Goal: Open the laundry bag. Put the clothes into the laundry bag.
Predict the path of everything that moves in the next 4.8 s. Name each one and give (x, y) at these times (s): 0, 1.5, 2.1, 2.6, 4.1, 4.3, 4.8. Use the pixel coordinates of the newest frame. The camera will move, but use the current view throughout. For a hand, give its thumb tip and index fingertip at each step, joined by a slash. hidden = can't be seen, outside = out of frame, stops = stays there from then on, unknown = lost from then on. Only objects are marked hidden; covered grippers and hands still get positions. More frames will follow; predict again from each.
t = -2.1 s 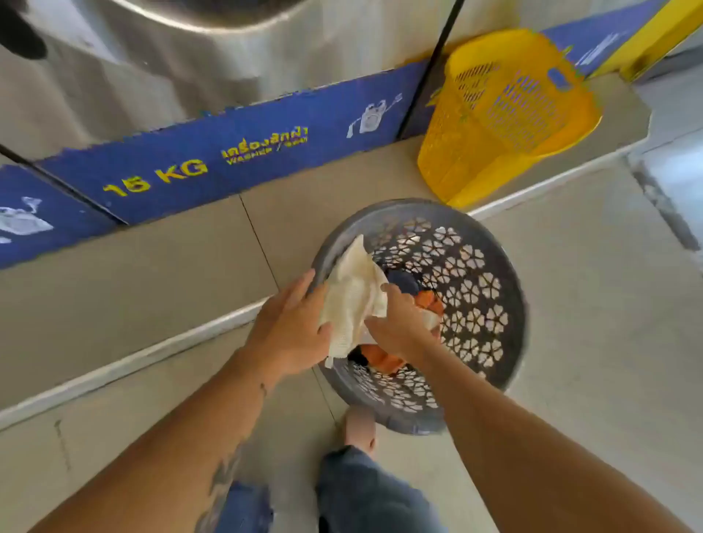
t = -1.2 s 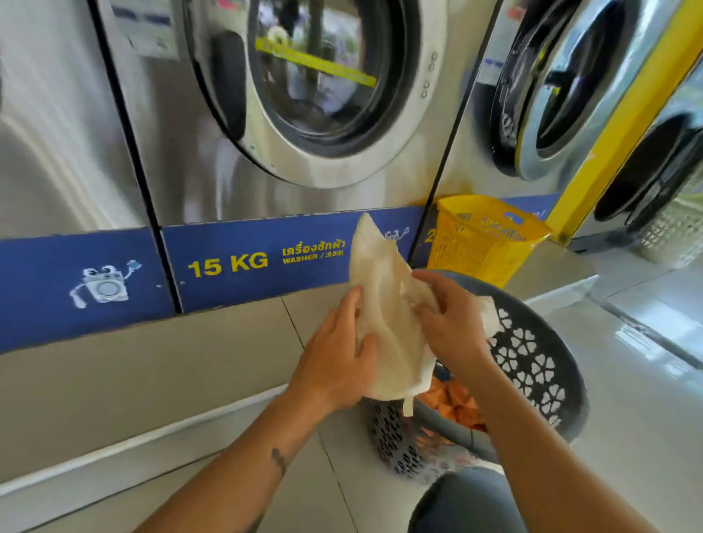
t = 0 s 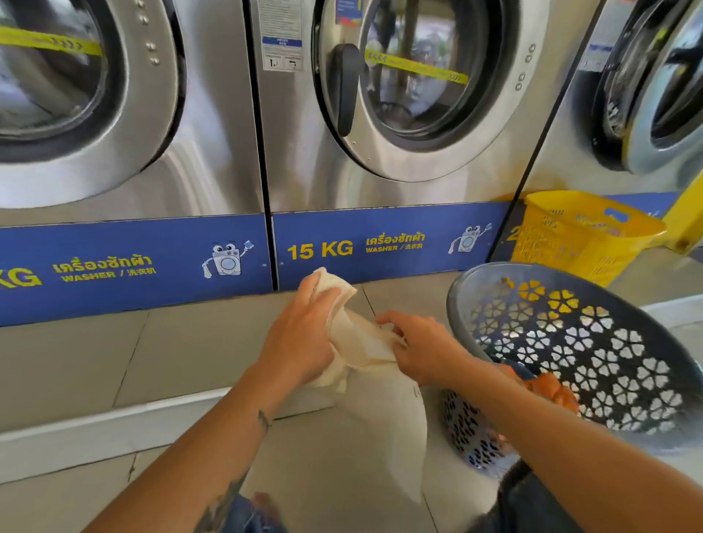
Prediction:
cream mesh laundry bag: (373, 379) (444, 354) (434, 347) (429, 354) (410, 352) stops
orange garment: (544, 396) (523, 405) (530, 376) (469, 312) (453, 341) stops
left hand: (317, 332)/(349, 287) (431, 317)/(447, 314) (429, 296)/(442, 292) (414, 295)/(420, 266) (411, 287)/(422, 267) (413, 297)/(426, 276) (407, 283)/(423, 276)
right hand: (399, 343)/(375, 322) (493, 401)/(478, 369) (512, 341)/(496, 343) (469, 338)/(450, 321) (455, 360)/(452, 301) (460, 359)/(462, 321) (455, 346)/(453, 293)

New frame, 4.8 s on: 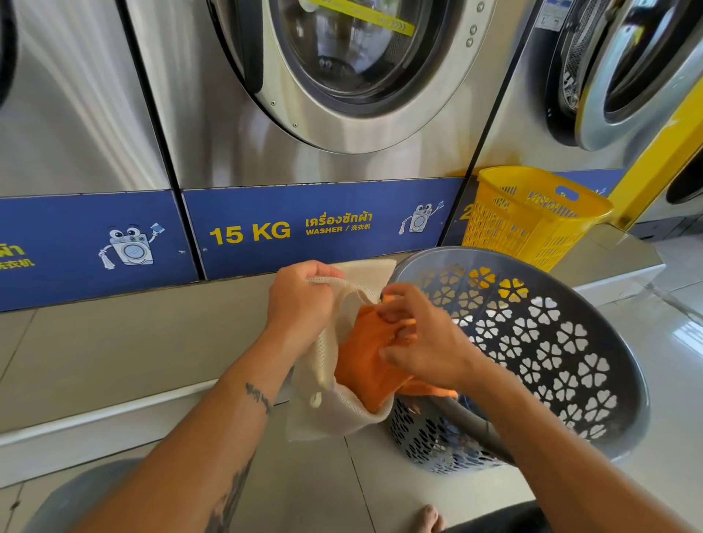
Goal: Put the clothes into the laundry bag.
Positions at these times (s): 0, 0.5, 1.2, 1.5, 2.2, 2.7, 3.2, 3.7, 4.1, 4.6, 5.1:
cream mesh laundry bag: (324, 368) (335, 375) (292, 393) (305, 393) (287, 419) (298, 415) (314, 434) (316, 426) (324, 433) (338, 430) (351, 393)
orange garment: (371, 357) (382, 345) (370, 318) (357, 343) (333, 365) (313, 383) (323, 404) (328, 391) (342, 417) (351, 411) (367, 382)
blue garment: (470, 396) (470, 396) (470, 396) (470, 396) (470, 396) (470, 396) (470, 396) (470, 396) (470, 396) (470, 396) (453, 382)
left hand: (324, 281)/(344, 273) (324, 282)/(343, 284) (286, 281)/(300, 274) (293, 294)/(316, 284) (279, 337)/(302, 319) (238, 328)/(265, 315) (275, 366)/(295, 345) (292, 361)/(313, 367) (312, 370)/(330, 374) (318, 365)/(347, 355) (338, 344)/(351, 314)
right hand: (380, 355)/(381, 291) (406, 339)/(404, 321) (332, 387)/(316, 328) (364, 372)/(357, 335) (316, 427)/(297, 402) (351, 423)/(334, 374) (355, 401)/(350, 382) (359, 390)/(352, 371) (349, 416)/(329, 392) (441, 351)/(428, 321) (432, 390)/(419, 338)

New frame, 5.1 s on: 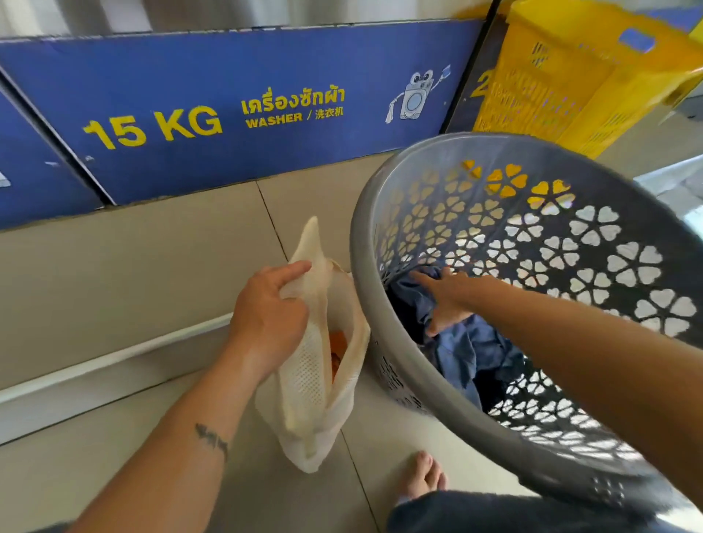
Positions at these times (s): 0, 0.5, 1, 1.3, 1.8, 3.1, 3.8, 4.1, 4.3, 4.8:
cream mesh laundry bag: (313, 368) (314, 374) (302, 418) (263, 432) (279, 424) (249, 430) (302, 479) (297, 486) (301, 479) (311, 471)
orange garment: (337, 349) (335, 345) (338, 400) (307, 449) (321, 435) hidden hidden hidden hidden hidden
blue garment: (461, 341) (464, 338) (446, 291) (367, 313) (369, 323) (326, 432) (309, 414) (306, 453) (307, 417) (305, 433)
left hand: (291, 299)/(309, 251) (312, 314)/(331, 282) (277, 306)/(312, 244) (238, 293)/(258, 211) (246, 290)/(261, 207) (251, 331)/(274, 251) (209, 407)/(236, 363) (232, 417)/(255, 361) (221, 413)/(246, 360) (236, 408)/(261, 352)
right hand: (427, 335)/(412, 268) (437, 313)/(423, 298) (434, 233)/(447, 222) (335, 391)/(277, 356) (374, 307)/(383, 281) (288, 432)/(277, 416) (359, 443)/(344, 401) (297, 426)/(285, 390) (341, 446)/(338, 407) (322, 419)/(311, 381)

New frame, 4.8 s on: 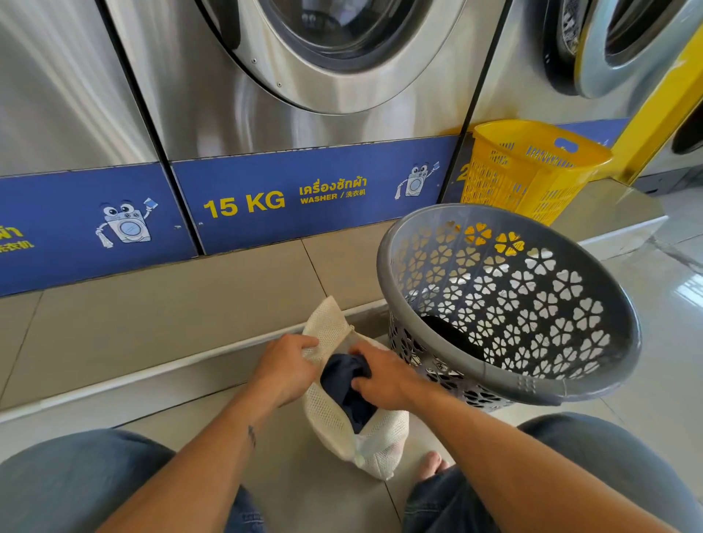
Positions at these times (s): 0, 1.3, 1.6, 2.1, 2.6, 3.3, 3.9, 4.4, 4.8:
cream mesh laundry bag: (351, 412) (345, 350) (358, 336) (348, 341) (341, 335) (312, 335) (320, 338) stops
blue garment: (347, 389) (376, 351) (383, 337) (374, 343) (377, 325) hidden hidden hidden hidden
black garment with patterned band: (450, 335) (450, 335) (450, 352) (446, 328) (403, 258) (381, 276) (386, 297) (403, 288) (393, 311)
left hand: (306, 364)/(319, 336) (334, 288)/(333, 260) (345, 288)/(344, 263) (339, 301)/(337, 266) (318, 275)/(329, 231) (304, 263)/(311, 217) (314, 269)/(321, 224) (317, 272)/(333, 227) (314, 275)/(330, 233)
right hand: (357, 383)/(349, 362) (431, 307)/(423, 284) (415, 350)/(408, 320) (426, 328)/(422, 322) (408, 267)/(405, 251) (376, 310)/(341, 293) (393, 310)/(392, 283) (362, 358)/(339, 331) (397, 332)/(395, 283)

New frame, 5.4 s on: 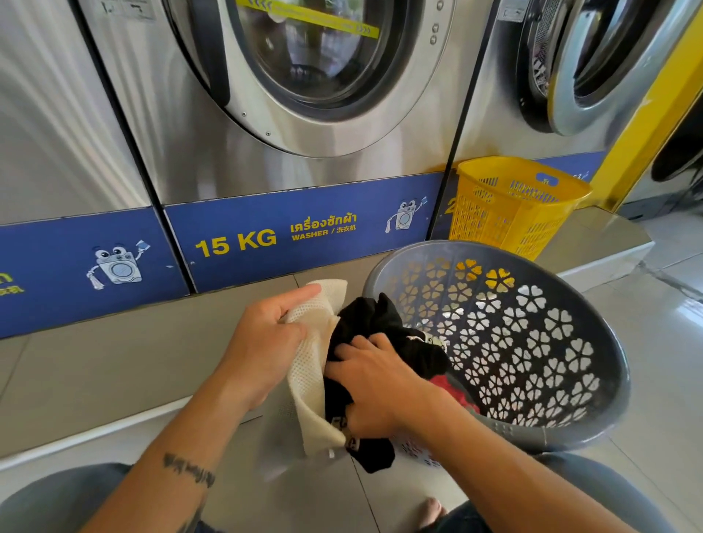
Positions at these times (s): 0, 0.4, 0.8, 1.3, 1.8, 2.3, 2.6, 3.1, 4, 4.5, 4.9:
cream mesh laundry bag: (308, 385) (304, 398) (304, 428) (266, 483) (265, 480) (261, 488) (254, 456) (279, 453) (302, 449) (312, 452) (342, 427)
black garment with patterned band: (373, 363) (359, 374) (343, 378) (268, 436) (287, 450) (262, 444) (285, 429) (288, 429) (299, 414) (325, 427) (358, 415)
left hand: (301, 333)/(326, 281) (294, 333)/(313, 287) (281, 356)/(298, 311) (225, 406)/(234, 375) (221, 412)/(254, 373) (234, 414)/(235, 370) (234, 404)/(242, 362) (232, 400)/(246, 355) (249, 391)/(263, 356) (267, 395)/(275, 360) (320, 366)/(319, 338)
right hand: (339, 417)/(325, 378) (378, 382)/(358, 328) (346, 367)/(333, 334) (264, 443)/(248, 421) (276, 460)/(265, 419) (258, 475)/(257, 416) (285, 485)/(266, 445) (312, 439)/(308, 406) (327, 434)/(326, 422) (339, 407)/(321, 382) (447, 356)/(430, 324)

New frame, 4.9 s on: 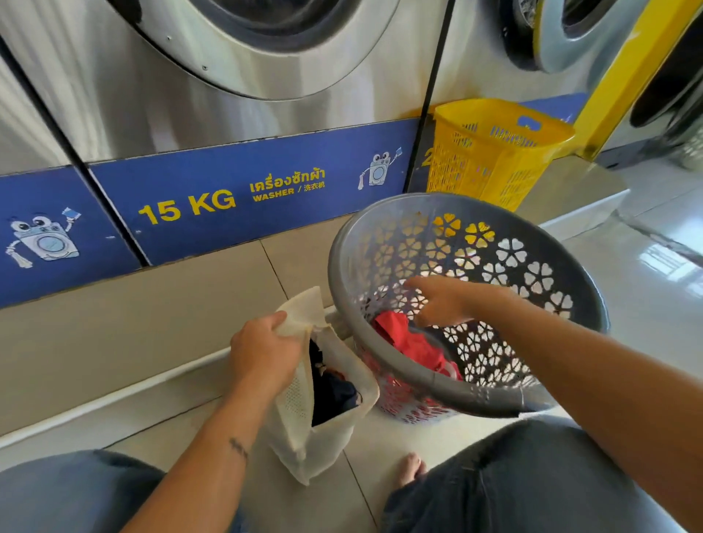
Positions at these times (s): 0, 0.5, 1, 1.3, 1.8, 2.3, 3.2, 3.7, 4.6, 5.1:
cream mesh laundry bag: (313, 401) (310, 359) (306, 362) (306, 379) (273, 415) (257, 428) (226, 435) (237, 430) (209, 424) (199, 423)
black garment with patterned band: (330, 387) (321, 353) (311, 357) (317, 367) (281, 385) (268, 395) hidden hidden hidden hidden
red garment with beige trim: (412, 349) (423, 358) (421, 365) (413, 327) (370, 283) (354, 327) (303, 360) (287, 385) (264, 401) (262, 402)
left hand: (285, 338)/(284, 308) (292, 313)/(302, 294) (274, 317)/(292, 320) (263, 312)/(281, 316) (227, 356)/(243, 342) (228, 363)/(244, 347) (209, 381)/(230, 366) (198, 370)/(216, 351) (212, 361)/(215, 345) (192, 355)/(211, 340)
right hand: (424, 319)/(406, 285) (393, 363)/(380, 319) (385, 357)/(374, 345) (387, 331)/(378, 316) (367, 256)/(383, 237) (304, 409)/(272, 357) (251, 435)/(236, 414) (292, 355)/(306, 333) (234, 426)/(213, 407) (250, 401)/(286, 338)

